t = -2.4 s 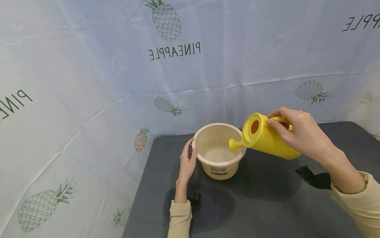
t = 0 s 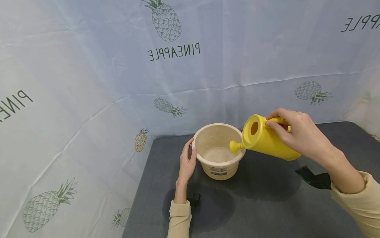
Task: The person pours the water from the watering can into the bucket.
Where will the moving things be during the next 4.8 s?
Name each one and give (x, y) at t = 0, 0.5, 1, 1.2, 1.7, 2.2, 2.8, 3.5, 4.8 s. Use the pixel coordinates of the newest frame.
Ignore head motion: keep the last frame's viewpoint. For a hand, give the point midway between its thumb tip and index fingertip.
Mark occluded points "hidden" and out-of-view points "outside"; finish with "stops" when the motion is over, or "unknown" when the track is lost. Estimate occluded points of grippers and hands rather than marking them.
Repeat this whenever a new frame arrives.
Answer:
yellow watering can: (268, 138) (269, 138) (268, 138) (269, 138) (269, 138) (270, 138) (274, 137) (274, 141) (277, 147)
right hand: (270, 127) (270, 127) (270, 127) (270, 127) (271, 127) (273, 126) (283, 127) (291, 133) (302, 143)

